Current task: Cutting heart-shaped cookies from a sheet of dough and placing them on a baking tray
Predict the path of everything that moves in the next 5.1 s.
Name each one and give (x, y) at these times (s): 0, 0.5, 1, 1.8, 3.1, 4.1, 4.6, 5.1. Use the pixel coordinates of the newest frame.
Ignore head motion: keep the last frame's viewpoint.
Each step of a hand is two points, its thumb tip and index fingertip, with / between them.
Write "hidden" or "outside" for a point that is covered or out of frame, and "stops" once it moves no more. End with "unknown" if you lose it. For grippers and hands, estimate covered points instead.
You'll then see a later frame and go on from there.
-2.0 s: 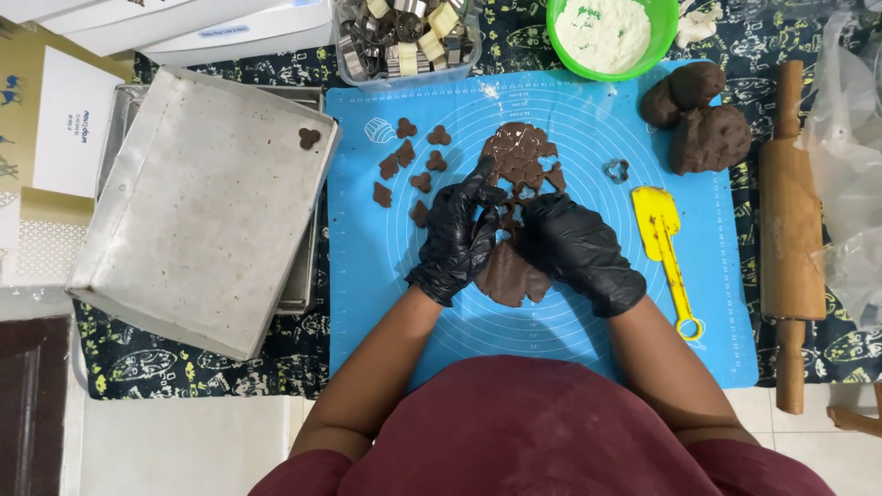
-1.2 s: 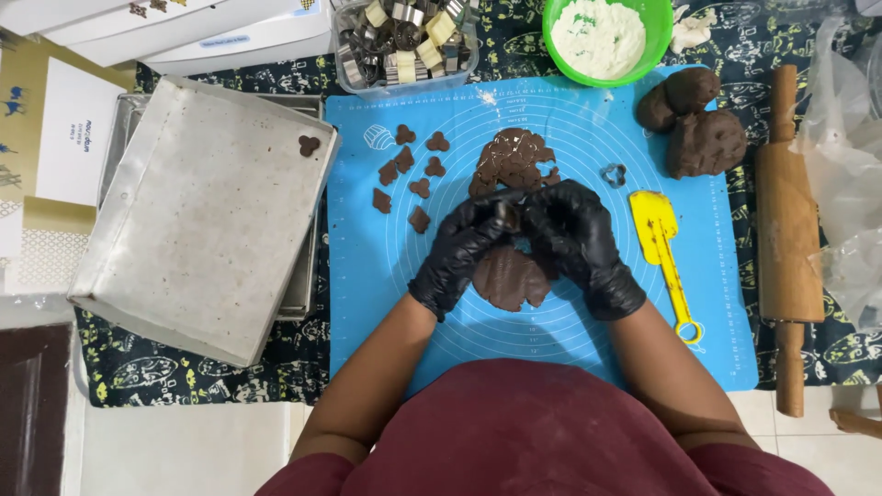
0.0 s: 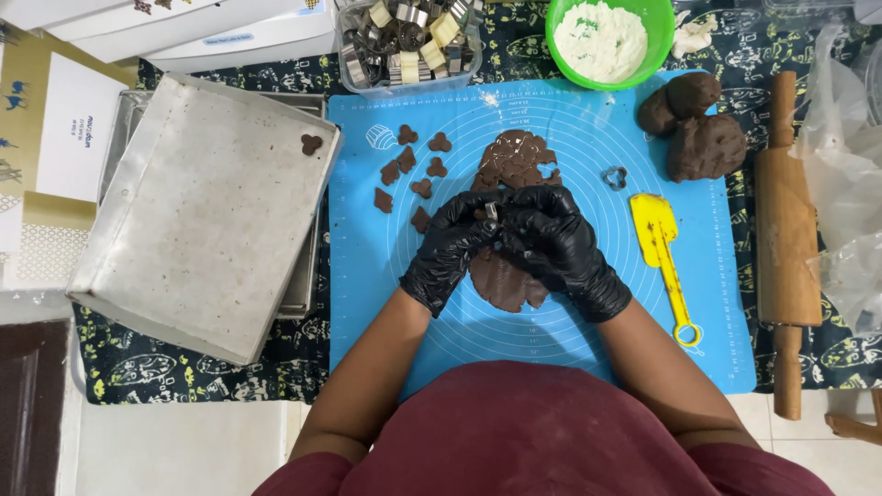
metal diamond cookie cutter: (491, 211) (565, 162) (585, 151) (588, 145) (594, 228) hidden hidden hidden
metal clover cookie cutter: (615, 178) (615, 178) (615, 178) (615, 178) (615, 178) (547, 213) (535, 236) (538, 233)
diamond-shaped dough cutout: (481, 214) (487, 206) (403, 144) hidden (376, 143) stops
left hand: (498, 218)/(497, 193) (466, 201)/(486, 175) (386, 132)/(405, 119) (382, 147)/(381, 106) (498, 213)/(507, 200) (492, 212)/(504, 195) (491, 211)/(493, 176) (491, 209)/(492, 173)
right hand: (506, 238)/(515, 201) (574, 183)/(588, 171) (595, 178)/(602, 167) (596, 175)/(626, 145) (602, 193)/(611, 164) (539, 256)/(543, 228) (531, 266)/(535, 241) (544, 259)/(548, 237)

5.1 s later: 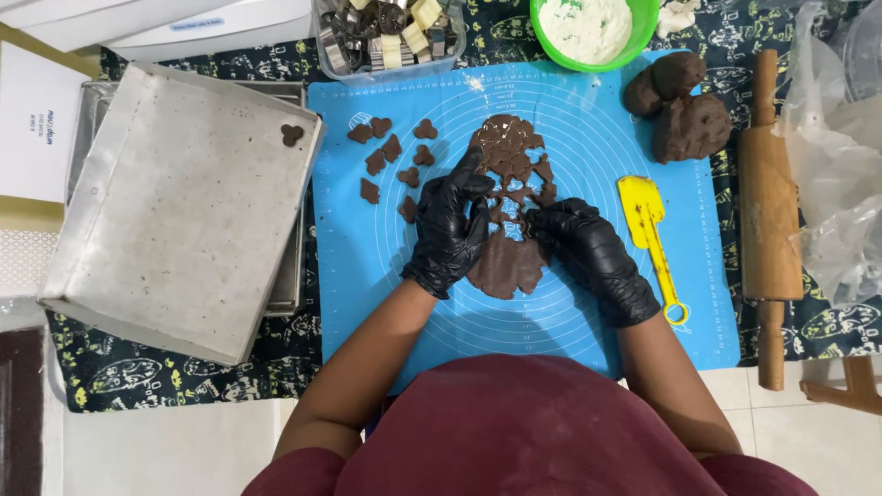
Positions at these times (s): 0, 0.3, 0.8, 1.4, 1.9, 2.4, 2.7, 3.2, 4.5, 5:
metal clover cookie cutter: (528, 220) (531, 221) (535, 224) (551, 213) (508, 208) (504, 208) (505, 213) (505, 214) (587, 171) (583, 173)
clover-shaped dough cutout: hidden hidden hidden (549, 215) (507, 211) hidden hidden hidden (400, 119) (412, 113)
left hand: (481, 198)/(482, 160) (487, 204)/(485, 158) (495, 208)/(491, 157) (509, 206)/(501, 159) (505, 210)/(510, 190) (504, 207)/(504, 195) (506, 212)/(504, 196) (510, 215)/(511, 196) (410, 126)/(404, 82) (405, 104)/(400, 88)
right hand: (535, 246)/(538, 224) (538, 234)/(540, 213) (540, 220)/(547, 199) (547, 208)/(555, 193) (529, 224)/(535, 218) (518, 230)/(524, 210) (516, 229)/(523, 206) (525, 228)/(537, 203) (589, 188)/(628, 174) (593, 184)/(633, 163)

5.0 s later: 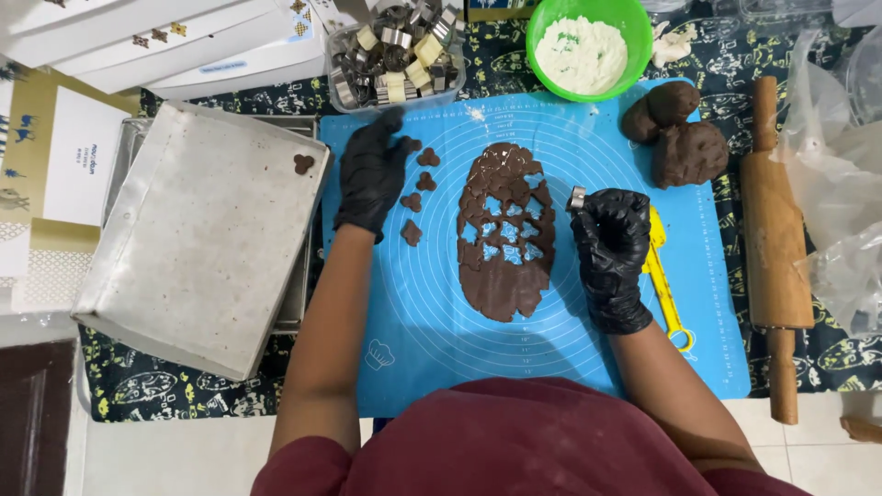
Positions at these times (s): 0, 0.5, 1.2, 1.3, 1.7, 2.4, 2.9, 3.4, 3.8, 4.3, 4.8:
metal diamond cookie cutter: hidden (582, 237) (579, 245) (556, 253) (469, 283) (473, 283) (472, 282) hidden hidden hidden (466, 280)
left hand: (404, 137)/(401, 122) (473, 233)/(473, 228) (456, 233)/(460, 210) (459, 240)/(460, 213) (446, 261)/(461, 219) (463, 279)/(461, 212) (465, 270)/(460, 203) (364, 200)/(412, 191) (413, 217)/(417, 220) (435, 224)/(445, 226) (436, 221)/(447, 207)
right hand: (586, 211)/(624, 191) (587, 199)/(603, 186) (564, 242)/(587, 208) (552, 248)/(573, 212) (484, 297)/(497, 247) (479, 297)/(483, 273) (491, 296)/(494, 281) (504, 266)/(506, 260) (519, 259)/(518, 258) (487, 286)/(493, 257) (466, 309)/(473, 263)

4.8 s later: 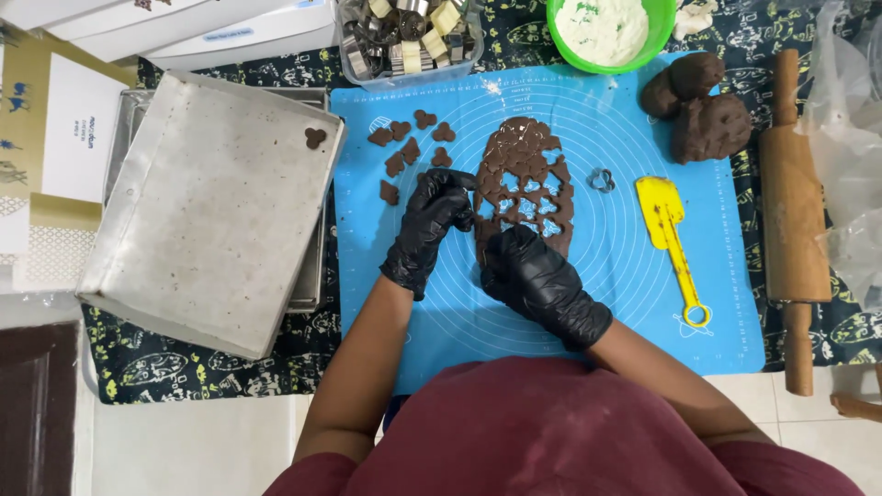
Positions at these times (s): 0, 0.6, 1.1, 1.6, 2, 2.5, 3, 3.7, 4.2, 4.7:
metal diamond cookie cutter: (488, 256) (504, 239) (504, 222) (512, 243) (514, 241) (502, 222) (528, 240) (531, 242) (514, 223) (491, 206)
left hand: (459, 195)/(470, 181) (487, 211)/(490, 187) (499, 232)/(499, 201) (514, 240)/(515, 219) (518, 240)/(520, 222) (505, 234)/(499, 206) (534, 246)/(533, 230) (536, 248)/(535, 229) (519, 235)/(513, 210) (490, 209)/(485, 188)
right hand: (488, 286)/(495, 239) (491, 255)/(501, 221) (503, 234)/(510, 215) (505, 244)/(519, 218) (509, 243)/(517, 218) (531, 217)/(530, 212) (513, 240)/(501, 227) (524, 238)/(519, 219) (530, 237)/(529, 222) (531, 224)/(535, 209)

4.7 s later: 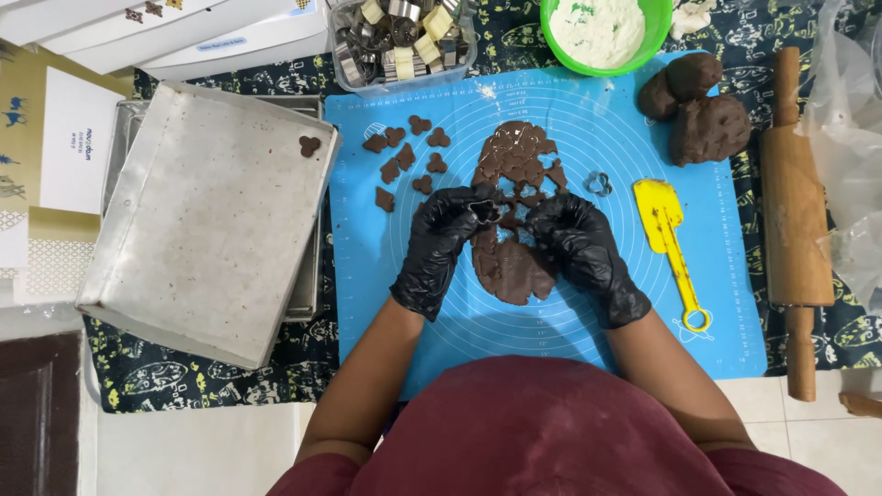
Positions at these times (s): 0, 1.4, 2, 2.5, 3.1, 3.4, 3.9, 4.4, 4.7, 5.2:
metal diamond cookie cutter: (484, 211) hidden (657, 158) stops
metal clover cookie cutter: (597, 183) (597, 183) (495, 247) (502, 251) (504, 251) (501, 253) (501, 258) (530, 268) (521, 244) (491, 224)
left hand: (484, 214)/(478, 193) (465, 205)/(461, 222) (487, 232)/(484, 230) (496, 259)/(495, 237) (502, 255)/(503, 233) (482, 230)/(486, 217) (486, 227)/(488, 222) (481, 224)/(488, 215) (508, 238)/(508, 215) (495, 221)/(495, 205)
right hand: (525, 228)/(529, 213) (611, 182)/(616, 157) (509, 263)/(498, 243) (514, 270)/(514, 246) (515, 262)/(515, 244) (504, 251)/(509, 232) (493, 256)/(509, 227) (517, 267)/(531, 251) (524, 248)/(533, 231) (511, 242)/(506, 232)

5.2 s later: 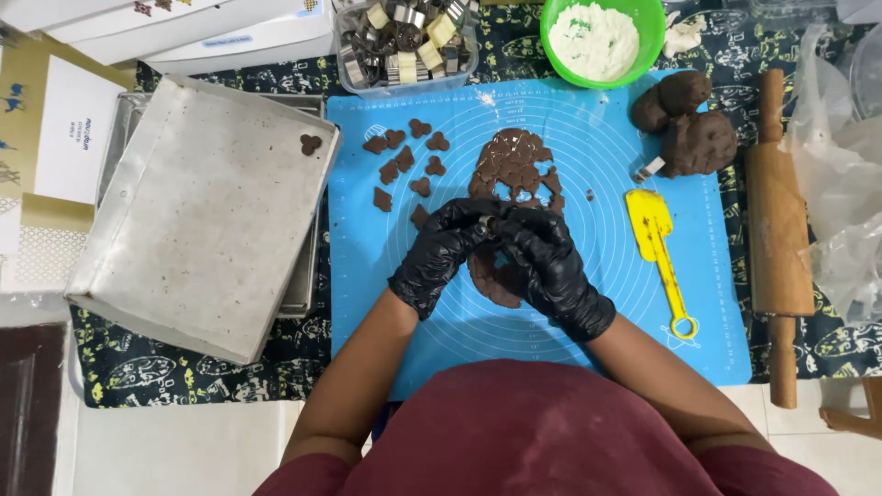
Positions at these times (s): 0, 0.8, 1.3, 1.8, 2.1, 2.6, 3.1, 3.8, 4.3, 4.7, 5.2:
metal diamond cookie cutter: (649, 169) (649, 169) (649, 169) (649, 169) (649, 169) (649, 169) (649, 169) (649, 169) (597, 187) (507, 245) (509, 248)
metal clover cookie cutter: (491, 223) (492, 229) (526, 199) (519, 209) (582, 178) (518, 250) (505, 277) (514, 282) (506, 278) (516, 276) (516, 276)
clover-shaped dough cutout: (487, 222) (489, 227) (520, 199) (500, 217) (478, 221) (438, 227) (392, 234) stops
left hand: (493, 224)/(493, 208) (494, 231)/(498, 213) (480, 215)/(497, 197) (485, 225)/(499, 203) (472, 218)/(472, 192) (407, 237)/(387, 203) (432, 239)/(404, 203) (508, 300)/(512, 263) (515, 287)/(517, 265) (463, 257)/(471, 245) (490, 271)/(495, 235)
right hand: (509, 244)/(504, 234) (504, 257)/(513, 229) (523, 218)/(528, 202) (526, 226)/(536, 209) (577, 191)/(596, 181) (563, 266)/(578, 233) (546, 287)/(556, 238) (620, 194)/(623, 179) (602, 204)/(615, 183) (528, 275)/(516, 251) (512, 290)/(522, 242)

